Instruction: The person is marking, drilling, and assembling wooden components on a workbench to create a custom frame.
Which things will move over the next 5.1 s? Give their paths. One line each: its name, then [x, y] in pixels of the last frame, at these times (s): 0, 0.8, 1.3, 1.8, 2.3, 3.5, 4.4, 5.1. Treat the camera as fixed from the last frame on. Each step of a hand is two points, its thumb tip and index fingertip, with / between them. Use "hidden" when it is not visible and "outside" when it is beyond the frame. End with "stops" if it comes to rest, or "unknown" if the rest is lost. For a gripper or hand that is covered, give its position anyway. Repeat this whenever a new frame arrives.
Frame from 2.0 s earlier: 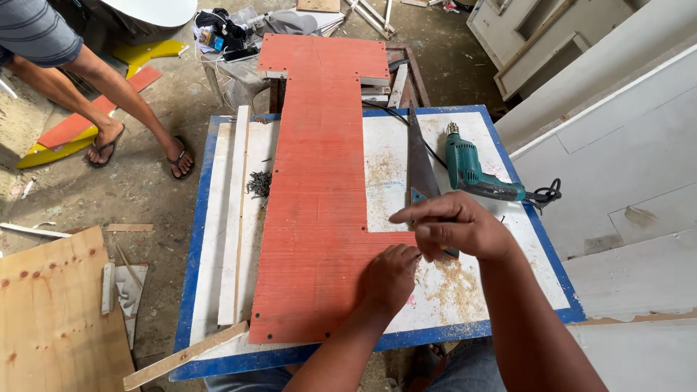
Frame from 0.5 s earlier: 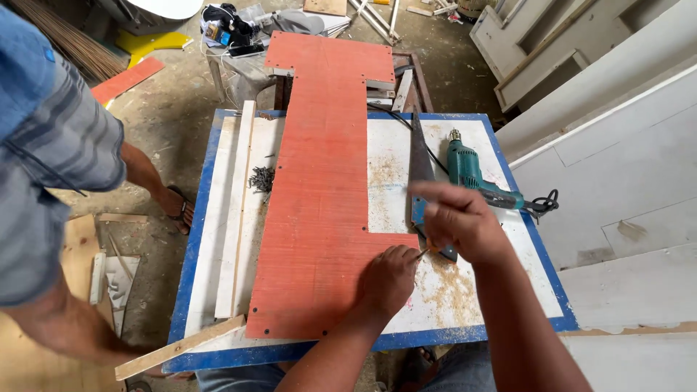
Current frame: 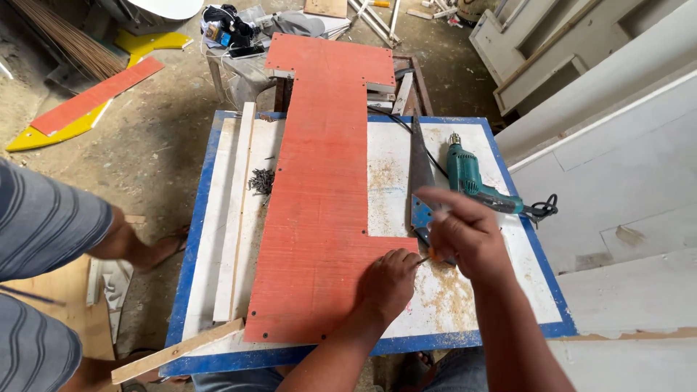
orange-handled screwdriver: [437, 254] [439, 249] [436, 248] [430, 247] [430, 247] [433, 230] [435, 241] [436, 233]
right hand: [441, 215]/[425, 191] [435, 219]/[420, 198] [436, 227]/[411, 208] [413, 228]/[402, 203] [405, 222]/[392, 200] [407, 224]/[390, 204] [434, 203]/[429, 177] [421, 223]/[406, 207]

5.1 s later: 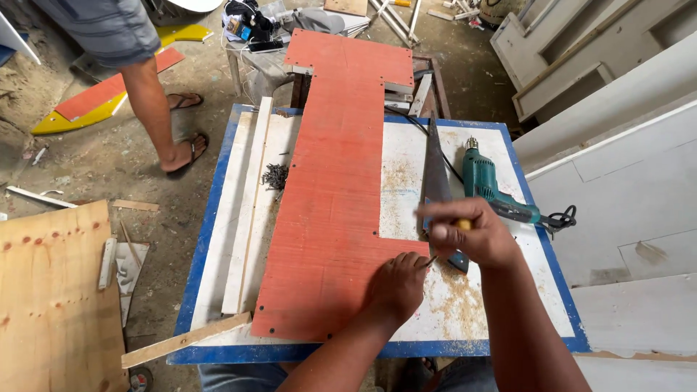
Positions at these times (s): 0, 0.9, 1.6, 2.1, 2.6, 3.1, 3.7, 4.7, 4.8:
orange-handled screwdriver: [451, 240] [460, 254] [452, 256] [456, 253] [458, 246] [447, 250] [445, 244] [462, 250] [451, 251]
right hand: [435, 229]/[421, 211] [484, 227]/[478, 201] [469, 226]/[463, 195] [465, 217]/[459, 186] [450, 235]/[425, 206] [453, 218]/[446, 193] [439, 208]/[430, 178] [494, 204]/[505, 176] [455, 220]/[460, 190]

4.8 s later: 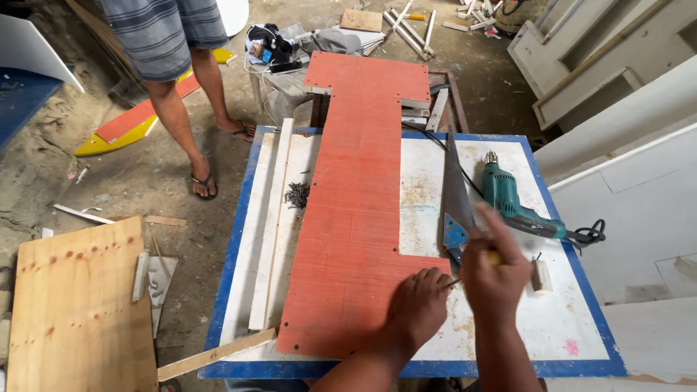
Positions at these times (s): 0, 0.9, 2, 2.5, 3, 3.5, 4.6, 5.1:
orange-handled screwdriver: [474, 271] [478, 266] [615, 265] [536, 304] [498, 299] [498, 298] [502, 299] [339, 305]
long white wooden strip: [272, 222] [272, 222] [272, 222] [272, 222] [272, 222] [272, 222] [385, 230] [368, 243]
left hand: [447, 291]/[446, 289] [445, 288]/[447, 290] [414, 262]/[418, 252] [299, 318]/[304, 303] [273, 354]/[273, 330] [359, 361]/[343, 319] [330, 279]/[326, 263] [297, 299]/[291, 280]
right hand: [477, 240]/[481, 210] [476, 223]/[469, 204] [672, 262]/[641, 238] [539, 318]/[550, 313] [481, 341]/[490, 320] [451, 325]/[450, 308] [499, 301]/[514, 292] [352, 331]/[337, 299]

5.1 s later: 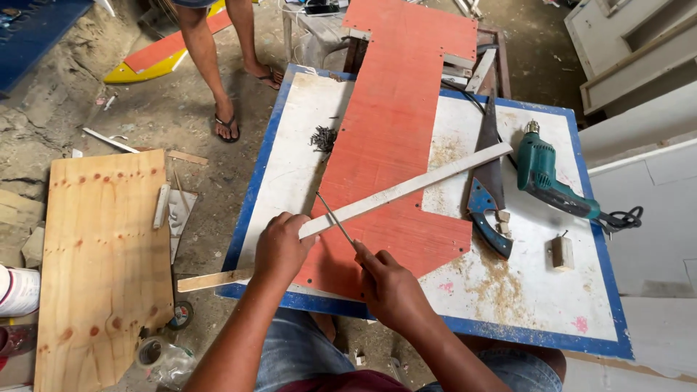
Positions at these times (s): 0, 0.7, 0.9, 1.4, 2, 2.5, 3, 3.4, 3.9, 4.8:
orange-handled screwdriver: [356, 246] [399, 274] [415, 218] [435, 209] [442, 226] [441, 244] [440, 227] [431, 220] [439, 235] [441, 205]
long white wooden strip: [390, 195] [388, 195] [388, 195] [388, 194] [386, 193] [383, 191] [385, 195] [385, 196] [384, 196] [365, 204]
left hand: [313, 239]/[309, 221] [316, 241]/[308, 224] [314, 240]/[308, 223] [314, 239]/[308, 222] [314, 229]/[303, 214] [308, 226]/[304, 222] [311, 236]/[302, 219] [307, 238]/[303, 219] [307, 238]/[303, 220] [282, 247]/[279, 231]
right hand: [364, 274]/[354, 242] [408, 303]/[399, 273] [420, 241]/[412, 213] [439, 229]/[433, 204] [443, 245]/[439, 219] [444, 264]/[437, 239] [444, 248]/[437, 222] [432, 248]/[430, 221] [439, 257]/[436, 230] [443, 237]/[439, 204]

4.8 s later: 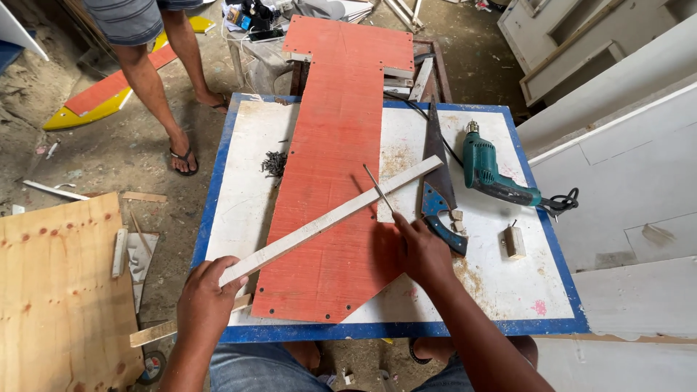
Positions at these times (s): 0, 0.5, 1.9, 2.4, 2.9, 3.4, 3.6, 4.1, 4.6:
orange-handled screwdriver: [394, 216] [415, 244] [485, 278] stops
long white wooden strip: [323, 223] [323, 224] [236, 188] [306, 208] [361, 227] [328, 213] [321, 221] [243, 181] [236, 186]
left hand: [243, 280]/[238, 263] [244, 280]/[239, 263] [214, 250]/[202, 246] [274, 245]/[270, 232] [238, 276]/[236, 238] [210, 221]/[193, 213] [206, 237]/[194, 233] [225, 259]/[193, 270] [245, 258]/[204, 241]
right hand: [403, 245]/[394, 214] [419, 263]/[415, 241] [419, 255]/[424, 235] [421, 245]/[438, 211] [483, 221]/[482, 197] [450, 232]/[448, 203] [436, 227]/[430, 186] [444, 247]/[455, 225] [433, 263]/[439, 243]

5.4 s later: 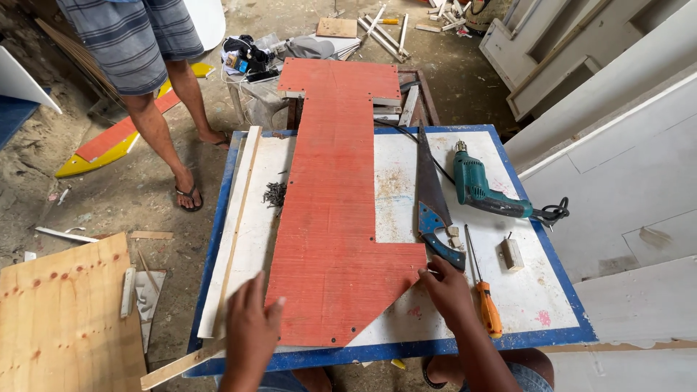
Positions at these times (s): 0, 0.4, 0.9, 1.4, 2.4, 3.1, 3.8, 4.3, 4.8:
red plywood panel with wooden frame: [332, 199] [331, 198] [339, 191] [386, 165] [368, 166] [324, 187] [324, 194] [330, 187] [358, 174]
left hand: [280, 297]/[257, 271] [298, 282]/[258, 262] [291, 255]/[291, 292] [363, 258]/[385, 273] [396, 289]/[366, 223] [288, 272]/[274, 252] [288, 282]/[271, 256] [307, 276]/[294, 261] [378, 264]/[353, 254]
right hand: [422, 268]/[433, 257] [423, 250]/[417, 252] [431, 218]/[438, 211] [410, 204]/[427, 154] [405, 264]/[409, 230] [373, 315]/[392, 284] [378, 302]/[396, 290] [380, 298]/[378, 289] [386, 298]/[376, 291]

